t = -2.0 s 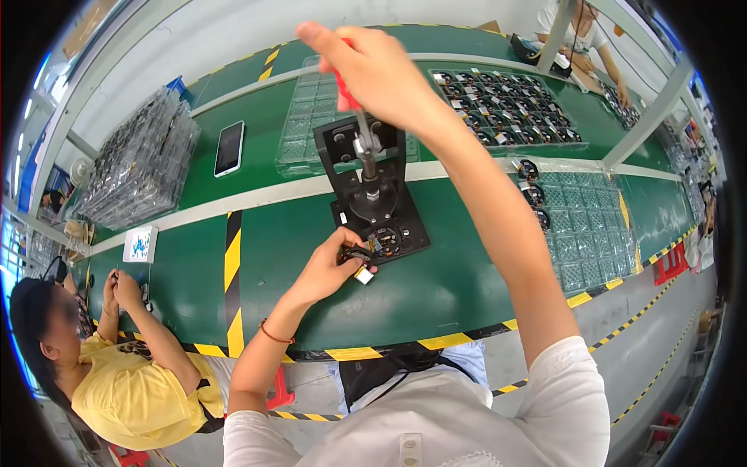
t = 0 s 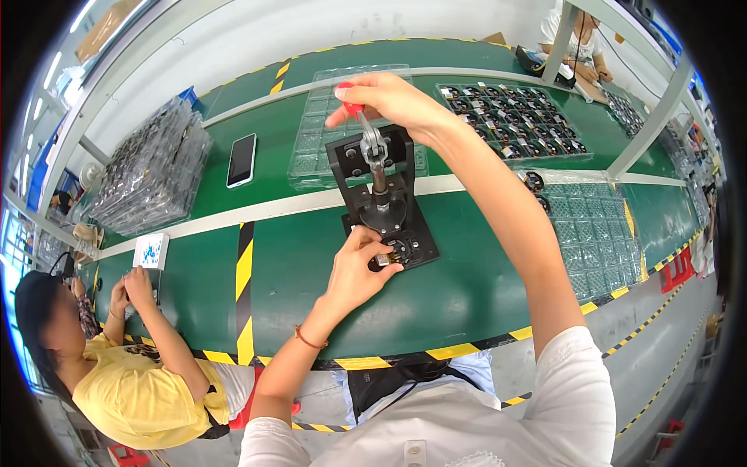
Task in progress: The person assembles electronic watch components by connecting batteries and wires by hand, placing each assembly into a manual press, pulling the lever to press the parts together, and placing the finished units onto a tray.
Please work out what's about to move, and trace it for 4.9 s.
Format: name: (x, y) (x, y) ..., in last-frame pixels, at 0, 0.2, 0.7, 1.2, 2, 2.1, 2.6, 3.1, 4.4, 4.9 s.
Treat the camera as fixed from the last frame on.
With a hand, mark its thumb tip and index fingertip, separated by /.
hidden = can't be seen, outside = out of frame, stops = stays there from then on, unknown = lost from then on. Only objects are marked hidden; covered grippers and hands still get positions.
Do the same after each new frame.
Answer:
black manual toggle press with red lever: (381, 193) (377, 195) (367, 199) (363, 202) (365, 205) (365, 206) (368, 202) (398, 197) (380, 194) (380, 194)
round black watch assembly with battery: hidden hidden hidden hidden hidden hidden hidden (215, 260) (385, 259) (389, 261)
left hand: (395, 271)/(386, 250) (391, 272)/(384, 255) (382, 276)/(347, 224) (358, 268)/(327, 221) (311, 257)/(333, 218) (314, 256)/(334, 218) (328, 249)/(338, 213) (356, 243)/(341, 206) (388, 269)/(387, 243) (384, 260)/(384, 237)
right hand: (341, 93)/(339, 94) (375, 175)/(363, 151) (403, 223)/(424, 182) (399, 221)/(416, 179) (394, 227)/(408, 180) (395, 227)/(408, 179) (400, 227)/(401, 184) (417, 219)/(417, 189) (403, 300)/(389, 288) (399, 286)/(397, 279)

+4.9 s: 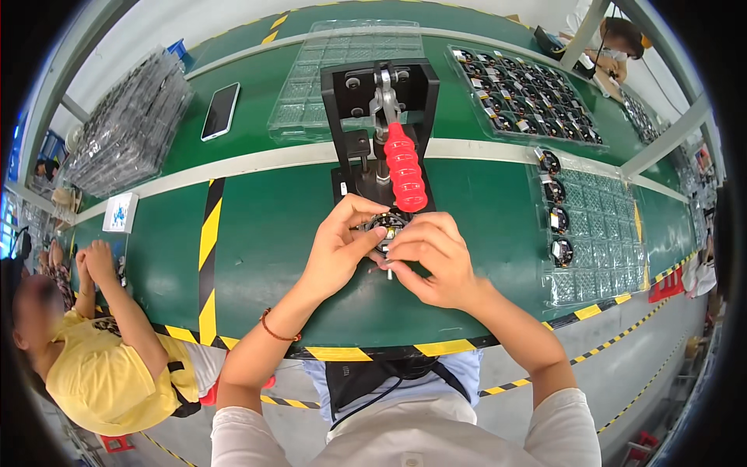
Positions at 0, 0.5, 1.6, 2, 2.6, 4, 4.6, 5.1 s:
round black watch assembly with battery: (386, 231) (388, 241) (360, 248) (381, 242) (383, 244) (385, 242) (363, 240) (373, 239)
left hand: (379, 230)/(382, 202) (386, 234)/(391, 232) (358, 244)/(364, 223) (383, 243)/(393, 219) (384, 243)/(394, 224) (383, 243)/(394, 222) (362, 237)/(350, 216) (367, 238)/(365, 226)
right hand: (394, 264)/(394, 255) (404, 245)/(402, 230) (376, 261)/(372, 242) (402, 250)/(397, 234) (401, 253)/(396, 239) (402, 252)/(398, 236) (379, 251)/(383, 238) (384, 248)/(393, 238)

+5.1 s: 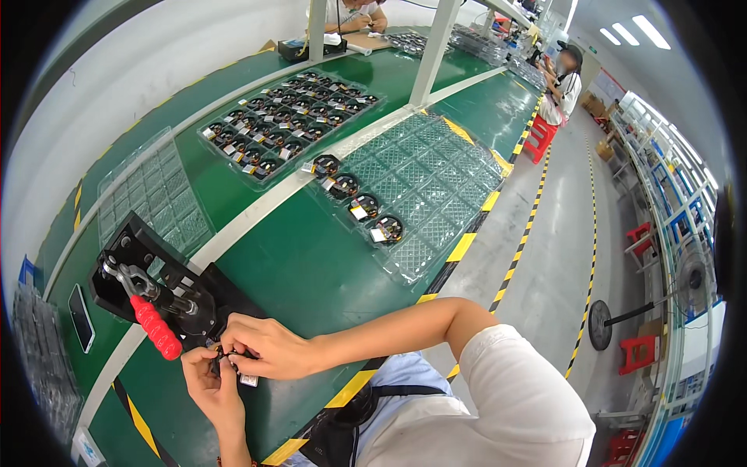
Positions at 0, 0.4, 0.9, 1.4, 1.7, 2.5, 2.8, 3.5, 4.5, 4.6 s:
left hand: (224, 359)/(212, 353) (229, 361)/(220, 354) (233, 350)/(231, 342) (225, 355)/(233, 349) (223, 353)/(230, 344) (236, 353)/(226, 334) (235, 354)/(226, 336) (235, 355)/(225, 336) (231, 358)/(233, 353) (232, 358)/(234, 353)
right hand: (237, 360)/(234, 349) (240, 365)/(234, 353) (246, 357)/(235, 350) (244, 355)/(233, 351) (244, 350)/(231, 350) (245, 347)/(232, 347) stops

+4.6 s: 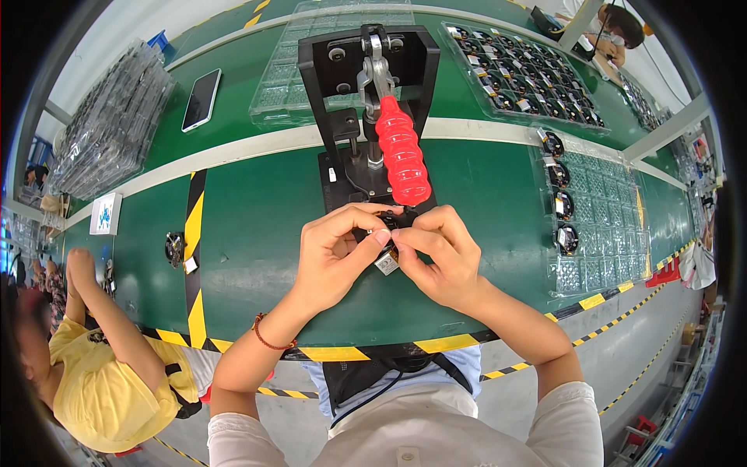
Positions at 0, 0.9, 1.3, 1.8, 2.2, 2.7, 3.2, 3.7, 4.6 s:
round black watch assembly with battery: hidden hidden hidden hidden hidden hidden (383, 215) (383, 215) (485, 252)
round black watch assembly with battery: (386, 235) (387, 234) (385, 235) (380, 240) (384, 239) (381, 236) (349, 225) (234, 264) (345, 233)
left hand: (384, 236)/(390, 234) (384, 235)/(390, 212) (382, 236)/(389, 214) (382, 237)/(391, 219) (383, 236)/(393, 216) (375, 225)/(383, 207) (350, 228)/(351, 199) (235, 244)/(259, 224) (332, 257)/(320, 222)
right hand: (401, 242)/(399, 234) (401, 237)/(399, 229) (400, 238)/(400, 232) (395, 242)/(395, 237) (399, 239)/(401, 231) (397, 246)/(411, 222) (336, 140)/(374, 123) (433, 145)/(451, 134) (465, 273)/(471, 218)

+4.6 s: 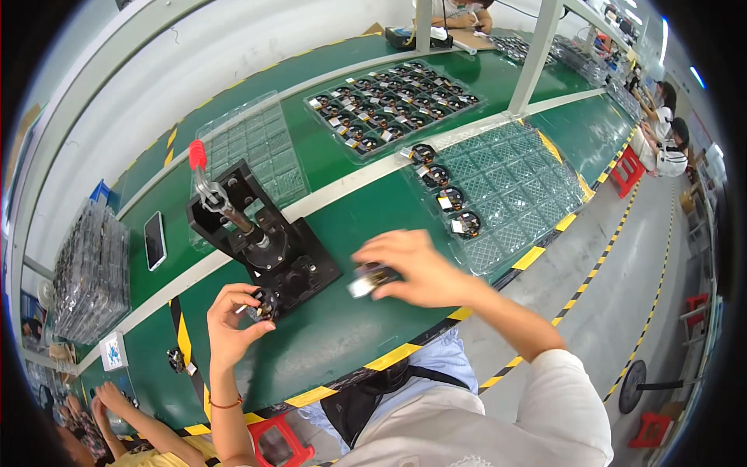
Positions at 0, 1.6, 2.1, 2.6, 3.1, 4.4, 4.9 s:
round black watch assembly with battery: (376, 277) (483, 253) stops
round black watch assembly with battery: (263, 306) (290, 284) (280, 290) (280, 290) hidden hidden hidden
round black watch assembly with battery: (177, 360) (177, 360) (175, 359) (222, 364) (282, 295) (296, 295) (297, 290)
left hand: (275, 326)/(257, 305) (307, 293)/(287, 285) (175, 356)/(155, 347) (223, 363)/(207, 349) (294, 295)/(288, 282) (296, 289)/(299, 290) (297, 287)/(295, 271)
right hand: (381, 297)/(361, 256) (256, 241)/(234, 244) (332, 254)/(307, 218) (322, 279)/(303, 267) (324, 320)/(294, 329) (315, 291)/(305, 286) (314, 287)/(304, 278)

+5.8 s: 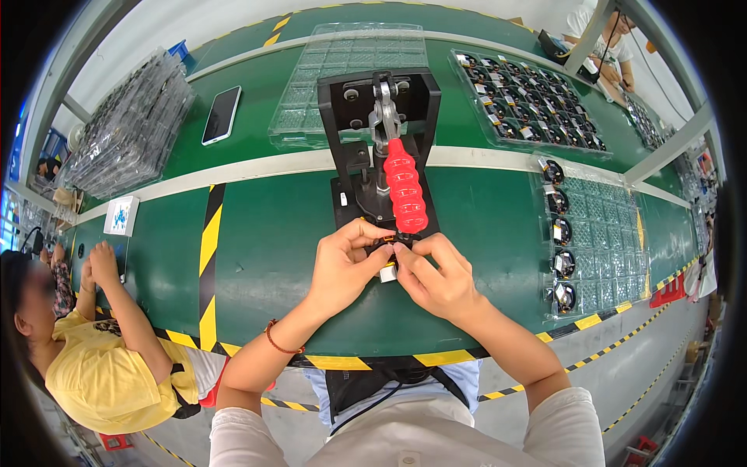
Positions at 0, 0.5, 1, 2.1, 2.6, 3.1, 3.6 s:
left hand: (388, 248)/(389, 236) (386, 248)/(391, 237) (386, 247)/(393, 234) (383, 244)/(382, 227) (383, 246)/(385, 237) (378, 245)/(382, 253) (383, 247)/(385, 251)

